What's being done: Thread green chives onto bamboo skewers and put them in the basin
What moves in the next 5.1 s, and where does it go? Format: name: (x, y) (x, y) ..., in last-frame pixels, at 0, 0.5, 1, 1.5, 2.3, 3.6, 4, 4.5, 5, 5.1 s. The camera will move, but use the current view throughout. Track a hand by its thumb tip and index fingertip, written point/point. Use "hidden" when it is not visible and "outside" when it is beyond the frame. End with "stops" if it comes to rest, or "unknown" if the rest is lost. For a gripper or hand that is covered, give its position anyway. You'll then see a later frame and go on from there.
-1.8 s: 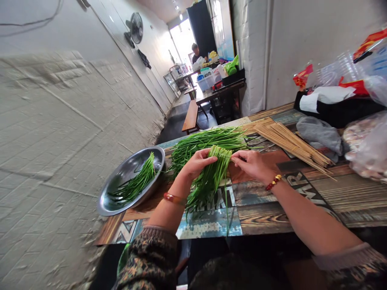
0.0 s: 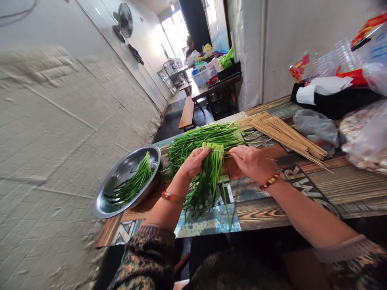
bamboo skewer of green chives: (210, 168) (210, 168) (210, 168) (212, 169) (212, 169) (199, 164) (196, 145) (191, 150) (199, 153) (200, 153)
left hand: (211, 149)/(219, 150) (213, 150)/(220, 151) (218, 155)/(221, 153) (220, 156)/(221, 152) (212, 152)/(213, 156) (200, 162)/(204, 154) (187, 176)/(186, 159) (188, 169)/(190, 149) (190, 168)/(191, 166) (197, 172)/(196, 170)
right hand: (233, 153)/(230, 157) (232, 154)/(229, 158) (231, 155)/(229, 157) (230, 156)/(229, 161) (230, 156)/(229, 160) (204, 134)/(209, 135) (192, 109)/(199, 109) (188, 116)/(198, 116) (200, 124)/(214, 124) (200, 126)/(214, 127)

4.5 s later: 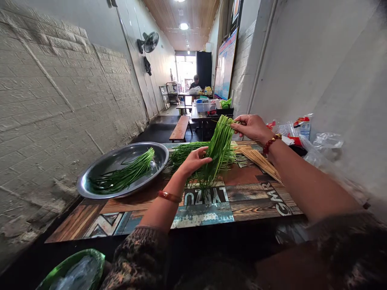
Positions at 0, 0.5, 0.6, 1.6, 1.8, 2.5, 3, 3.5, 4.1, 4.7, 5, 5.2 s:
bamboo skewer of green chives: (219, 147) (223, 151) (223, 151) (227, 156) (228, 155) (228, 152) (234, 147) (217, 172) (212, 176) (216, 180) (220, 178) (221, 180)
left hand: (213, 159)/(213, 148) (213, 160)/(214, 159) (218, 163)/(218, 162) (218, 166)/(221, 166) (218, 166)/(221, 166) (203, 163)/(203, 166) (194, 167)/(193, 163) (219, 173)/(220, 173) (216, 174)/(215, 175) (213, 165)/(213, 165) (225, 169)/(225, 170) (224, 171)/(224, 174)
right hand: (229, 126)/(231, 128) (231, 132)/(235, 136) (231, 134)/(235, 138) (236, 143)/(238, 147) (235, 143)/(237, 146) (240, 134)/(241, 139) (244, 132)/(247, 134) (224, 151)/(226, 153) (232, 154)/(227, 162) (234, 162)/(233, 169) (235, 161)/(232, 169) (229, 166)/(228, 171)

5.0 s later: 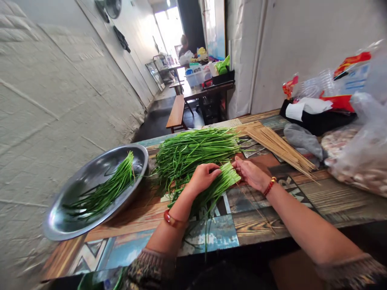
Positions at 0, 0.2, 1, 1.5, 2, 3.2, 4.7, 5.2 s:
single green chive: hidden hidden (206, 153) (208, 166) (209, 168) (210, 170) (213, 173) hidden
left hand: (220, 172)/(221, 171) (220, 174)/(221, 176) (216, 155)/(216, 157) (218, 163)/(220, 163) (217, 163)/(220, 165) (218, 165)/(221, 167) (219, 169)/(222, 172) (219, 169)/(223, 172)
right hand: (233, 159)/(230, 170) (225, 168)/(225, 173) (225, 169)/(224, 170) (227, 169)/(223, 167) (227, 171)/(222, 167) (227, 172)/(221, 168) (228, 169)/(225, 164) (227, 169)/(224, 164)

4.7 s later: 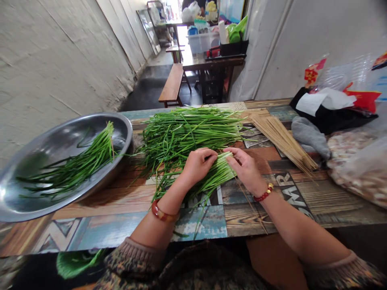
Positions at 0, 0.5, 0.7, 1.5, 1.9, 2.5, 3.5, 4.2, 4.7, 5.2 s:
single green chive: hidden hidden hidden (212, 129) (214, 131) (209, 154) (208, 155) (210, 154) (209, 155) (210, 158)
left hand: (216, 156)/(219, 160) (217, 157)/(220, 159) (218, 158)/(221, 162) (225, 133)/(227, 132) (227, 130)/(227, 133) (223, 152)/(221, 153) (221, 152)/(220, 154) (220, 152)/(221, 155) (221, 153)/(222, 156) (222, 155)/(223, 158)

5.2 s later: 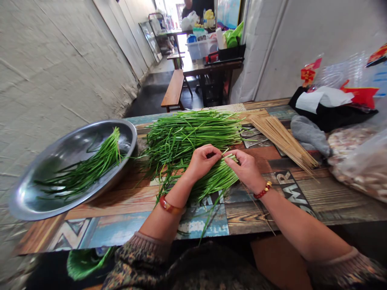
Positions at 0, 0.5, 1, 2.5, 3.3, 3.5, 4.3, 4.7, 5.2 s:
bamboo skewer of green chives: (215, 177) (215, 175) (217, 175) (164, 188) (164, 223) (171, 224) (175, 208) (178, 207) (173, 190)
left hand: (222, 155)/(222, 158) (221, 156)/(226, 156) (223, 157)/(224, 162) (131, 157)/(178, 129) (139, 195)/(187, 171) (144, 206)/(191, 175) (156, 176)/(185, 165) (163, 175)/(187, 168) (172, 170)/(183, 155)
right hand: (226, 158)/(224, 156) (226, 158)/(225, 153) (229, 154)/(227, 151) (236, 139)/(223, 145) (207, 176)/(208, 183) (212, 186)/(208, 182) (207, 176)/(205, 179) (209, 174)/(206, 178) (215, 166)/(202, 153)

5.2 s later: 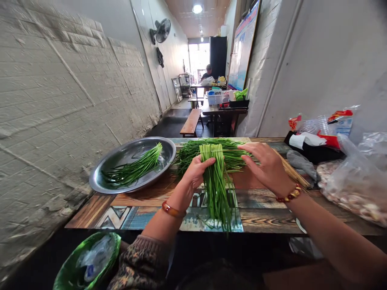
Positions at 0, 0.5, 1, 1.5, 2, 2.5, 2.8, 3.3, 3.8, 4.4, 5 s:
bamboo skewer of green chives: (215, 175) (214, 175) (215, 171) (213, 171) (216, 168) (215, 167) (213, 170) (205, 172) (194, 158) (88, 128) (136, 163)
left hand: (219, 160)/(221, 157) (215, 157)/(219, 154) (222, 163)/(213, 143) (220, 156)/(220, 152) (220, 155)/(223, 157) (210, 149)/(215, 155) (211, 152)/(218, 157) (201, 149)/(207, 158) (170, 156)/(180, 147) (156, 190)/(163, 186) (162, 193)/(171, 193)
right hand: (244, 158)/(237, 152) (234, 159)/(227, 158) (238, 159)/(234, 161) (239, 164)/(235, 166) (241, 155)/(236, 157) (239, 153)/(235, 157) (237, 157)/(232, 161) (242, 161)/(236, 160) (231, 149)/(228, 148) (127, 136)/(124, 137) (153, 165)/(153, 161)

